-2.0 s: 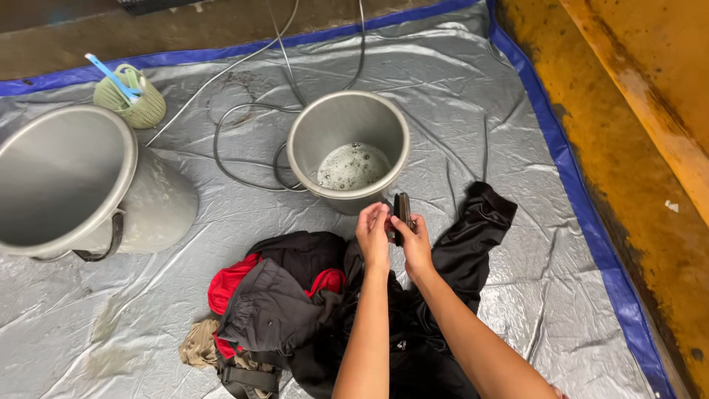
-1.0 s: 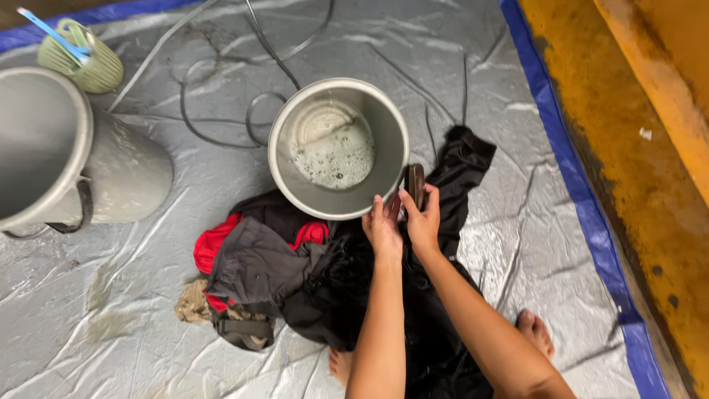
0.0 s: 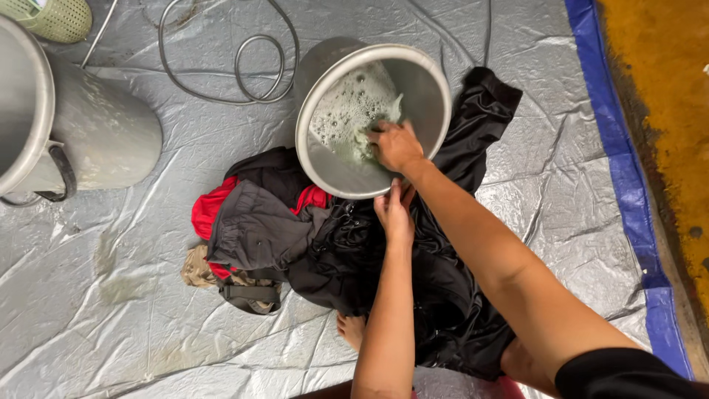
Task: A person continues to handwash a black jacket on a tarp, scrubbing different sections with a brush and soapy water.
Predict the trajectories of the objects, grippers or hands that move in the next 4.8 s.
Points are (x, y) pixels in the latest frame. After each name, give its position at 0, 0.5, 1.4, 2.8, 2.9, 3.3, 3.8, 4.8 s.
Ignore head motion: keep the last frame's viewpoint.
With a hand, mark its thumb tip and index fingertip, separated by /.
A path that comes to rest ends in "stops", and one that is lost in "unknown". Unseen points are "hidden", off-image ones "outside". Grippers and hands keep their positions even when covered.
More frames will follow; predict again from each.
dark brown scrub brush: (376, 141) (433, 116) (436, 148) (429, 166) (396, 231) (436, 209) (457, 225) (487, 162)
gray bucket of soapy water: (368, 117) (340, 61) (340, 51) stops
black jacket: (421, 249) (421, 249) (438, 247) (423, 252) (425, 264) (425, 255) (435, 260) (433, 269)
left hand: (397, 177)/(391, 170) (350, 102)/(347, 92) (436, 231)/(406, 203) (405, 250)/(364, 217) (410, 250)/(384, 243) (407, 262)/(369, 227) (417, 241)/(406, 239) (436, 262)/(424, 228)
right hand: (365, 148)/(359, 141) (434, 144)/(444, 113) (424, 162)/(439, 142) (420, 185)/(415, 163) (395, 247)/(377, 236) (433, 221)/(416, 205) (455, 242)/(436, 230) (473, 178)/(467, 152)

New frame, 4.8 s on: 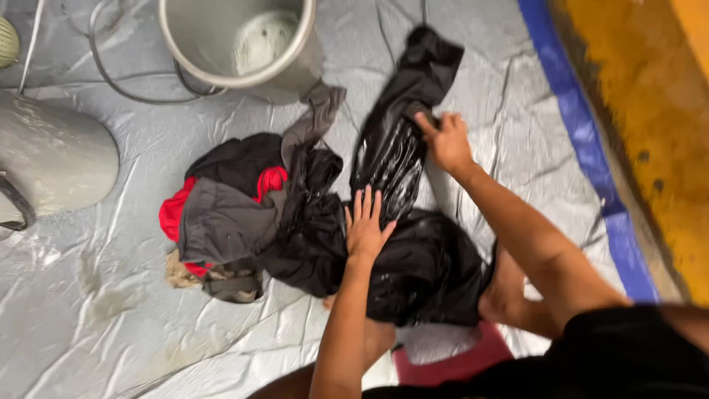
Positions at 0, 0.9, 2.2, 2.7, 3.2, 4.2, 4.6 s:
dark brown scrub brush: (428, 120) (406, 116) (400, 147) (453, 97) (399, 152) (384, 141) (403, 117)
black jacket: (393, 233) (392, 239) (397, 238) (397, 239) (400, 240) (395, 249) (397, 240)
left hand: (396, 226)/(380, 195) (403, 224)/(384, 189) (394, 214)/(393, 180) (390, 231)/(383, 215) (412, 203)/(405, 173) (409, 221)/(402, 198) (415, 205)/(399, 174)
right hand: (418, 138)/(407, 113) (402, 137)/(389, 114) (394, 150)/(384, 138) (441, 110)/(428, 86) (405, 167)/(385, 157) (381, 142)/(366, 129) (405, 133)/(402, 122)

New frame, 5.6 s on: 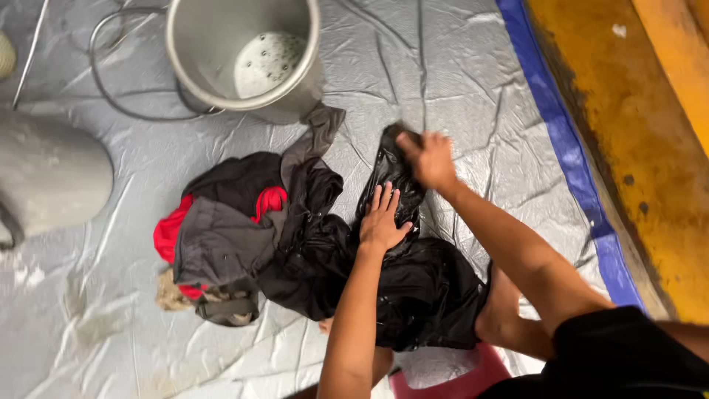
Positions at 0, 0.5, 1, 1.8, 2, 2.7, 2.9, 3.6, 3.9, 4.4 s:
dark brown scrub brush: (411, 143) (440, 147) (409, 172) (418, 172) (422, 125) (386, 130) (401, 136) (433, 137) (426, 151) (442, 143)
left hand: (413, 229)/(400, 193) (413, 228)/(398, 192) (413, 231)/(398, 196) (413, 231)/(397, 195) (411, 231)/(397, 193) (410, 233)/(397, 196) (410, 231)/(398, 194) (411, 230)/(397, 193) (410, 232)/(395, 194) (401, 241)/(388, 213)
right hand: (404, 154)/(390, 134) (438, 160)/(417, 141) (423, 154)/(415, 132) (410, 181)/(393, 171) (421, 138)/(408, 120) (384, 145)/(372, 126) (402, 151)/(394, 137) (428, 152)/(415, 130) (414, 170)/(412, 143) (436, 160)/(429, 131)

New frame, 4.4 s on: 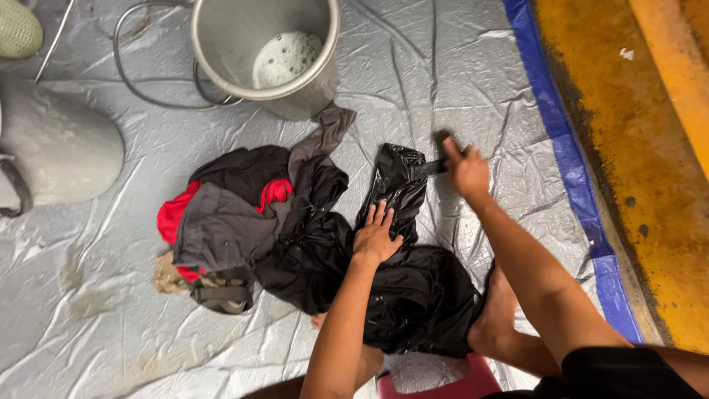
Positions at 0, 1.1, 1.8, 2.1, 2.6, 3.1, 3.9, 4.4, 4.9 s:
dark brown scrub brush: (452, 150) (401, 139) (450, 146) stops
left hand: (404, 244)/(393, 215) (406, 243)/(396, 211) (407, 197)/(397, 192) (397, 174)/(396, 174) (389, 183)/(387, 168) (392, 171)/(391, 169) (397, 170)/(393, 154) (405, 184)/(396, 160) (395, 177)/(420, 158)
right hand: (445, 166)/(440, 137) (401, 152)/(388, 133) (397, 178)/(397, 161) (401, 202)/(402, 200) (421, 170)/(422, 164) (428, 170)/(429, 174) (429, 163)/(419, 160) (427, 173)/(427, 171) (416, 176)/(408, 162)

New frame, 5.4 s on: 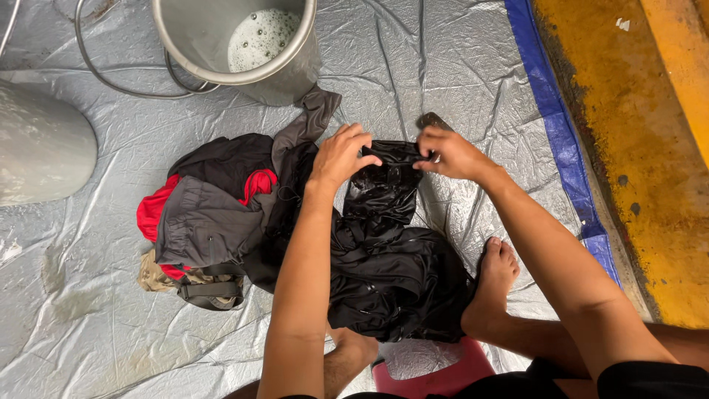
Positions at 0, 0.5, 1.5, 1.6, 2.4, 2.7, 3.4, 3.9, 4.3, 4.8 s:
dark brown scrub brush: (436, 125) (436, 125) (437, 127) (426, 118) (404, 141) (387, 148) (368, 150) (371, 147) (378, 144) (358, 167)
left hand: (379, 170)/(369, 158) (399, 174)/(381, 153) (395, 190)/(380, 159) (394, 192)/(380, 163) (389, 194)/(379, 164) (390, 195)/(381, 164) (390, 197)/(380, 173) (385, 199)/(379, 169) (384, 196)/(381, 170) (403, 208)/(388, 181)
right hand: (418, 176)/(428, 165) (405, 171)/(418, 158) (430, 144)/(428, 115) (418, 135)/(420, 106) (401, 156)/(392, 148) (378, 161)/(368, 155) (356, 165)/(349, 160) (365, 158)/(353, 152) (382, 158)/(368, 140) (369, 178)/(347, 171)

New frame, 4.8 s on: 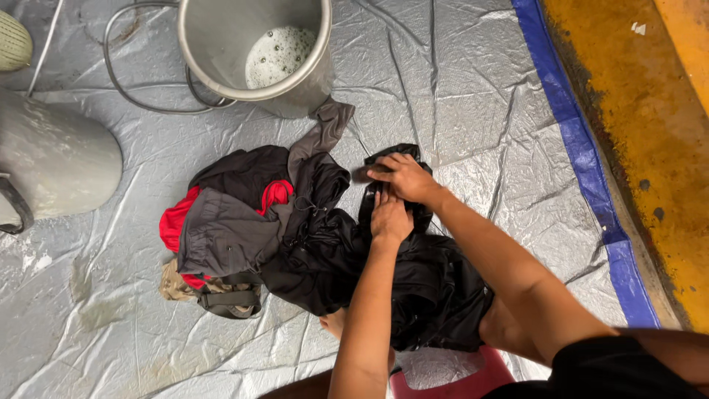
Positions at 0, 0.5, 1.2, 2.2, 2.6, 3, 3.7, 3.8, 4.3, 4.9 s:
dark brown scrub brush: (373, 174) (409, 176) (406, 187) (409, 196) (440, 146) (430, 150) (442, 157) (428, 165) (398, 169) (431, 139)
left hand: (418, 214)/(402, 188) (391, 190)/(386, 151) (384, 196)/(390, 159) (383, 198)/(391, 163) (403, 208)/(405, 176) (415, 213)/(412, 177) (412, 212)/(410, 178) (412, 213)/(410, 177) (415, 211)/(410, 182) (411, 206)/(408, 175)
right hand: (383, 185)/(361, 178) (421, 187)/(392, 181) (419, 196)/(394, 190) (417, 206)/(391, 202) (439, 165)/(432, 148) (431, 165)/(418, 147) (435, 168)/(446, 170) (426, 182)/(436, 177) (397, 183)/(383, 165) (427, 157)/(418, 139)

